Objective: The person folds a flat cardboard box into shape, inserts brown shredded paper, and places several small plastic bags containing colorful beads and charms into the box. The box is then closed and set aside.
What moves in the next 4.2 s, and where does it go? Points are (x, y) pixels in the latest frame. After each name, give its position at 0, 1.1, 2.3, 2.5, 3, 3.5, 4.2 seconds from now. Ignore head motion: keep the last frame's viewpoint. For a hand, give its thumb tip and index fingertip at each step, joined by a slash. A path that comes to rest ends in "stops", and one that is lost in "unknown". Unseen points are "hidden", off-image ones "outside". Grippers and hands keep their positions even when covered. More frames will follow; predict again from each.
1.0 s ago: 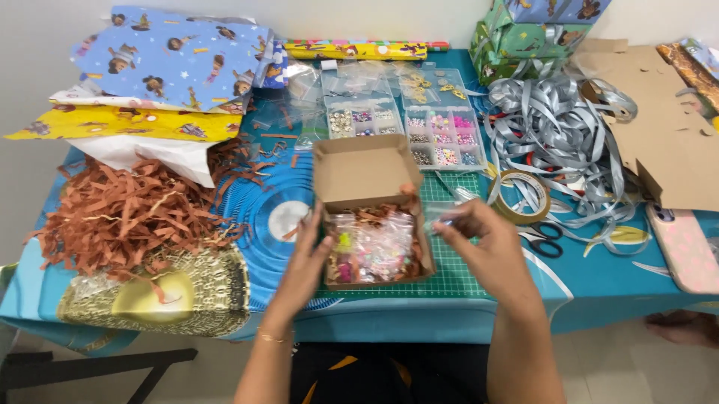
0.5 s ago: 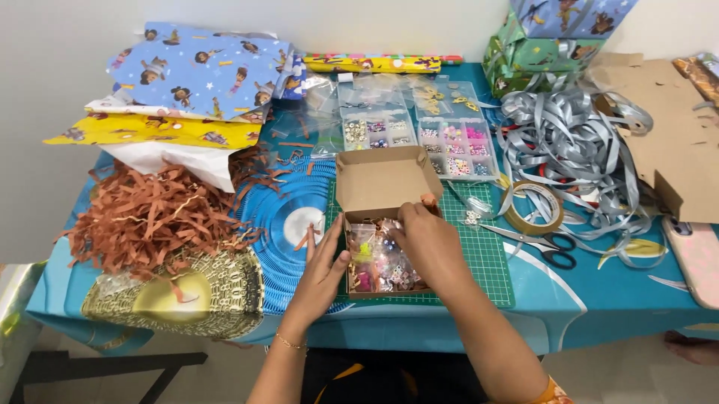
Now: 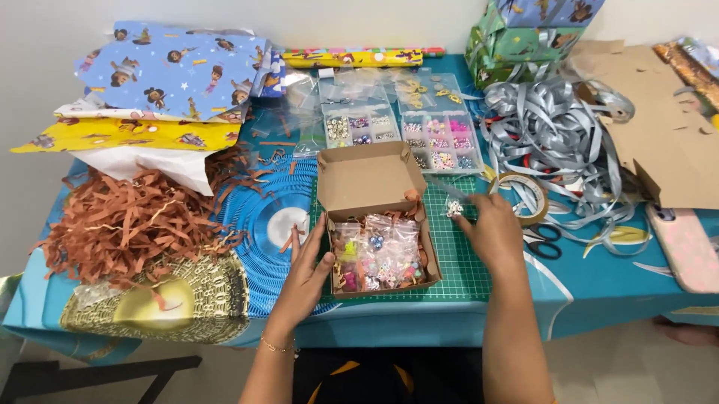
brown cardboard box: (376, 230) (375, 230) (383, 246) (384, 252) (382, 258) (378, 254) (355, 258)
small plastic bag of white beads: (455, 205) (400, 242) hidden hidden hidden hidden hidden
left hand: (333, 250)/(324, 216) (333, 251)/(323, 215) (321, 245)/(329, 208) (327, 258)/(329, 221) (336, 316)/(316, 282) (346, 303)/(328, 282) (314, 311)/(299, 288)
right hand: (457, 218)/(468, 202) (406, 229)/(400, 210) (435, 242)/(423, 213) (441, 264)/(430, 223) (439, 297)/(449, 260) (430, 298)/(436, 270) (402, 302)/(410, 278)

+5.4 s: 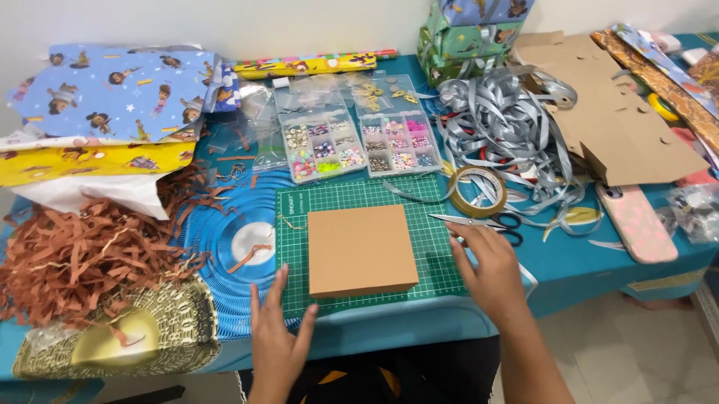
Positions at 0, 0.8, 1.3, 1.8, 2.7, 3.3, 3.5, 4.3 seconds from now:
brown cardboard box: (361, 251) (364, 250) (365, 251) (364, 251) (211, 222) (216, 221) (218, 219) (293, 203)
left hand: (317, 312)/(281, 272) (277, 214)/(262, 186) (243, 180)/(241, 162) (249, 249)/(221, 220) (249, 262)/(195, 238) (252, 259)/(186, 239) (242, 259)/(175, 239) (294, 276)/(264, 230)
right hand: (452, 243)/(447, 227) (401, 292)/(405, 259) (397, 295)/(408, 257) (394, 293)/(407, 249) (256, 258)/(253, 201) (378, 285)/(371, 268) (378, 286)/(371, 268) (348, 254)/(353, 209)

